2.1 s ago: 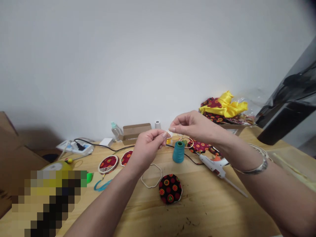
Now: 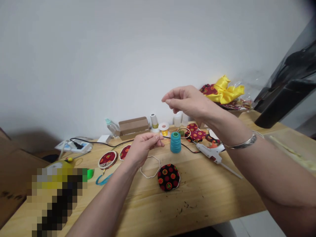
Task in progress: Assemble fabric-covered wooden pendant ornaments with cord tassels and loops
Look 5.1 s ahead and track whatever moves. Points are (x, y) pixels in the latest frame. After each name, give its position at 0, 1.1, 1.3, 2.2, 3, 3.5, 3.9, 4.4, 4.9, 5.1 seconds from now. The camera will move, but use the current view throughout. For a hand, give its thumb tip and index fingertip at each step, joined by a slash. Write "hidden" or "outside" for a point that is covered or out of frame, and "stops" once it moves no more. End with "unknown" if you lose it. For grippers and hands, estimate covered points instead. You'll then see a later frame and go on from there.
thin gold cord: (162, 134) (164, 141) (165, 141) (165, 146) (163, 150) (161, 149) (161, 152) (162, 156) (169, 118) (171, 124)
left hand: (162, 136)/(162, 143) (164, 141)/(165, 144) (164, 141)/(166, 144) (165, 146)/(168, 150) (163, 148)/(165, 154) (160, 148)/(164, 153) (161, 151)/(165, 158) (162, 155)/(165, 159) (168, 122)/(177, 115) (172, 126)/(183, 127)
right hand: (168, 103)/(163, 103) (171, 107)/(168, 105) (174, 111)/(170, 110) (176, 110)/(182, 113) (183, 102)/(187, 105) (185, 100)/(188, 101) (185, 98)/(185, 98) (180, 101)/(180, 102) (172, 109)/(174, 112) (171, 112)/(172, 115)

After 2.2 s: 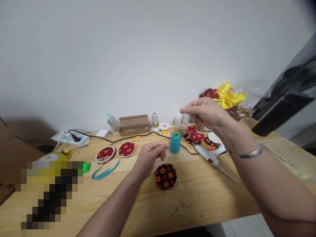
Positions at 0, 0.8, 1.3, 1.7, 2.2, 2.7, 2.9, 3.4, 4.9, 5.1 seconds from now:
black-handled scissors: hidden hidden hidden hidden hidden hidden hidden (258, 169) (201, 181) (185, 180)
thin gold cord: (167, 145) (165, 148) (163, 147) (162, 150) (163, 154) (175, 117) (177, 123) (173, 134) (163, 159) (163, 161)
left hand: (166, 145)/(169, 149) (164, 147)/(165, 153) (161, 147)/(164, 152) (162, 150)/(165, 157) (162, 154)/(165, 158) (174, 121)/(182, 115) (178, 125)/(188, 127) (173, 137)/(179, 139) (161, 161)/(165, 159) (159, 163)/(165, 160)
right hand: (181, 110)/(187, 113) (188, 103)/(192, 106) (190, 102)/(194, 102) (191, 99)/(191, 99) (187, 102)/(187, 102) (180, 109)/(180, 112) (178, 111)/(178, 114) (175, 125)/(176, 130) (200, 177)/(197, 200) (207, 185)/(177, 210)

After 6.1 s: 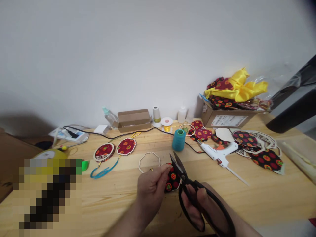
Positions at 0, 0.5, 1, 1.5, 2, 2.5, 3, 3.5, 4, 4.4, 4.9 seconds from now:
black-handled scissors: (190, 188) (213, 181) (215, 178) stops
thin gold cord: (171, 165) (166, 165) (177, 174) (180, 183) (183, 183) (189, 177) (181, 188) (172, 180) (170, 180) (179, 183) (180, 187)
left hand: (168, 171)/(176, 167) (165, 167)/(171, 166) (175, 175)/(181, 178) (181, 185)/(189, 188) (180, 184)/(185, 192) (183, 196)/(194, 216) (181, 186)/(183, 196) (172, 174)/(176, 178) (172, 175)/(175, 179) (175, 177)/(179, 184) (183, 188)/(181, 203)
right hand: (197, 189)/(185, 208) (213, 185)/(216, 185) (183, 177)/(177, 173) (179, 183)/(177, 178) (185, 174)/(188, 178) (191, 171)/(192, 177) (184, 205)/(177, 217) outside outside (187, 185)/(188, 200) (179, 184)/(180, 187)

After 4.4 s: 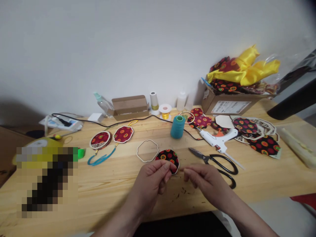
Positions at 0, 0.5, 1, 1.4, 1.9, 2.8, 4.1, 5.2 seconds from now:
black-handled scissors: (214, 162) (214, 162) (214, 162) (214, 162) (214, 162) (212, 167) (202, 190) (203, 207)
thin gold cord: (177, 169) (177, 173) (177, 169) (174, 166) (173, 166) (170, 165) (175, 168) (159, 155)
left hand: (172, 163)/(176, 170) (180, 173)/(178, 187) (179, 170)/(181, 177) (173, 165)/(175, 170) (171, 164)/(174, 168) (170, 163)/(173, 166) (175, 169)/(179, 174) (159, 157)/(161, 157)
right hand: (184, 170)/(185, 184) (176, 169)/(177, 172) (177, 166)/(178, 171) (235, 173)/(242, 190) (235, 170)/(243, 188) (216, 174)/(211, 165) (193, 196)/(197, 202) (199, 223)/(210, 221)

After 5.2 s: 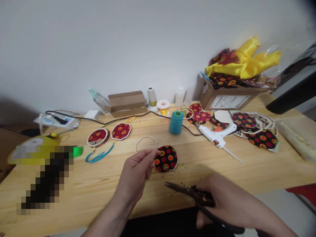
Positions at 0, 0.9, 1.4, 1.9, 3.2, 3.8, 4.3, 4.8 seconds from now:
black-handled scissors: (201, 201) (211, 166) stops
thin gold cord: (157, 151) (160, 152) (161, 155) (158, 155) (166, 159) (168, 160) stops
left hand: (157, 153)/(159, 153) (160, 152)/(164, 153) (160, 155)/(164, 157) (157, 155)/(161, 159) (165, 156)/(173, 159) (166, 157)/(173, 158) (167, 158)/(174, 160) (168, 158)/(173, 161)
right hand: (198, 216)/(208, 214) (212, 165)/(216, 167) (173, 147)/(170, 146) (167, 126)/(167, 131) (183, 134)/(183, 138) (176, 160)/(173, 166) (177, 154)/(177, 164) (173, 166)/(173, 165)

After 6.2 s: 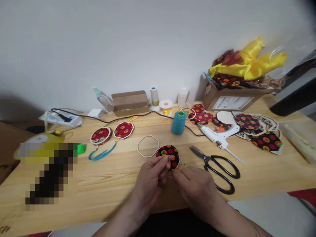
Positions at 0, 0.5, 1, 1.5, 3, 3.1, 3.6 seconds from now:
thin gold cord: (169, 159) (176, 159) (176, 162) (175, 162) (178, 167) (178, 167) (180, 165)
left hand: (169, 156)/(173, 159) (173, 160)/(177, 164) (172, 159)/(177, 162) (175, 161)/(178, 166) (179, 168)/(180, 183) (180, 168)/(181, 181) (180, 166)/(183, 174)
right hand: (176, 175)/(177, 182) (181, 157)/(176, 156) (181, 162)/(182, 168) (178, 161)/(178, 170) (179, 165)/(178, 167) (179, 164)/(180, 168) (187, 155)/(189, 161)

